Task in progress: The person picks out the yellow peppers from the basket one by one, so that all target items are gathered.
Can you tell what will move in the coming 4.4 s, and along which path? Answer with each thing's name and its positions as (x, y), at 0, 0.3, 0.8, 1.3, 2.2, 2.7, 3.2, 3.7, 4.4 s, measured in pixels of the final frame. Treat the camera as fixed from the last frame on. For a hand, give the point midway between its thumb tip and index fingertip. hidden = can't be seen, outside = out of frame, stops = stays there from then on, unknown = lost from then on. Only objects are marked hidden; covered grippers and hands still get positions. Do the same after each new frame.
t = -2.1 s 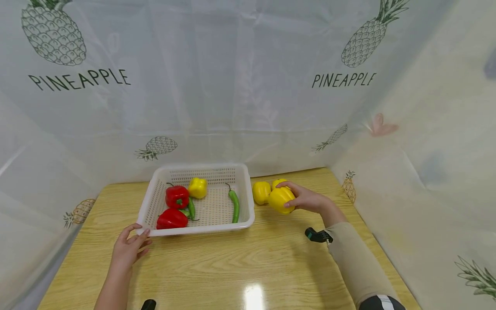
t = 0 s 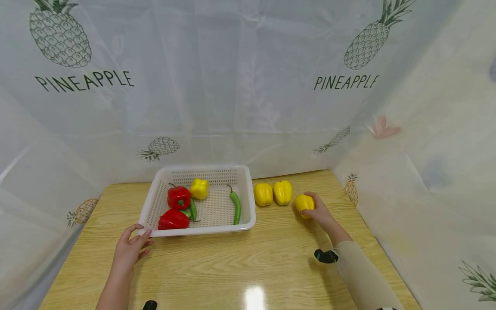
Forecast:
yellow bell pepper: (305, 205) (304, 204) (305, 200) (303, 197) stops
right hand: (306, 204) (306, 203) (306, 198) (304, 195) (303, 191) (302, 190) (303, 190) (305, 188) (298, 182)

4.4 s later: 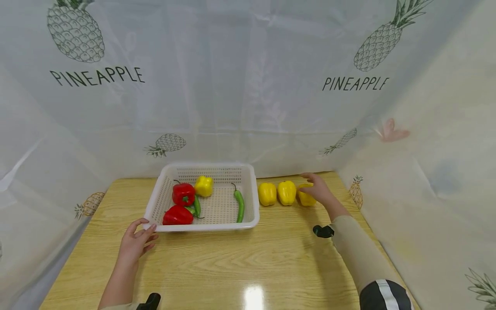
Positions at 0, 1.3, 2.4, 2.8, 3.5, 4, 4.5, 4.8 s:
right hand: (303, 183) (254, 180) (227, 184) (220, 185) (206, 184) (200, 190) (204, 191) (208, 191)

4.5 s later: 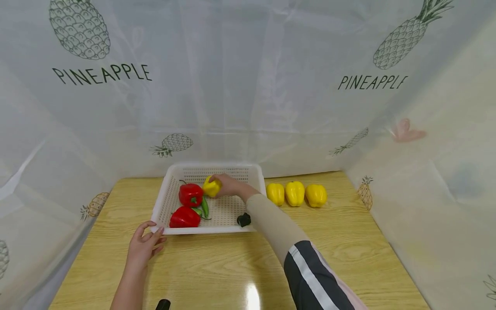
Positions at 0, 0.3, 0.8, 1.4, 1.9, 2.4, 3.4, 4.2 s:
yellow bell pepper: (212, 187) (213, 187) (219, 191) (229, 198) (237, 198) (242, 198) (272, 192) (304, 193)
right hand: (211, 192) (215, 192) (222, 194) (231, 198) (239, 198) (242, 195) (275, 193) (306, 193)

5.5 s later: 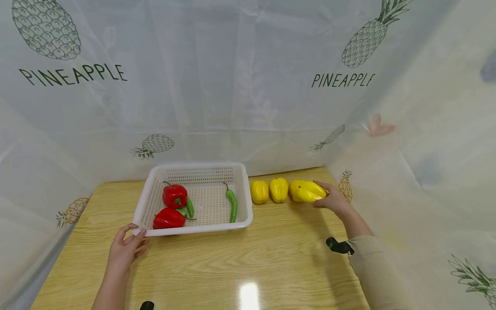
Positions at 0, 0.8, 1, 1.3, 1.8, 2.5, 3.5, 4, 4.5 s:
yellow bell pepper: (311, 192) (320, 199) (322, 201) (322, 202) (322, 201) (321, 198) (321, 193) stops
right hand: (316, 195) (327, 201) (329, 204) (328, 204) (330, 197) (328, 195) (329, 191) stops

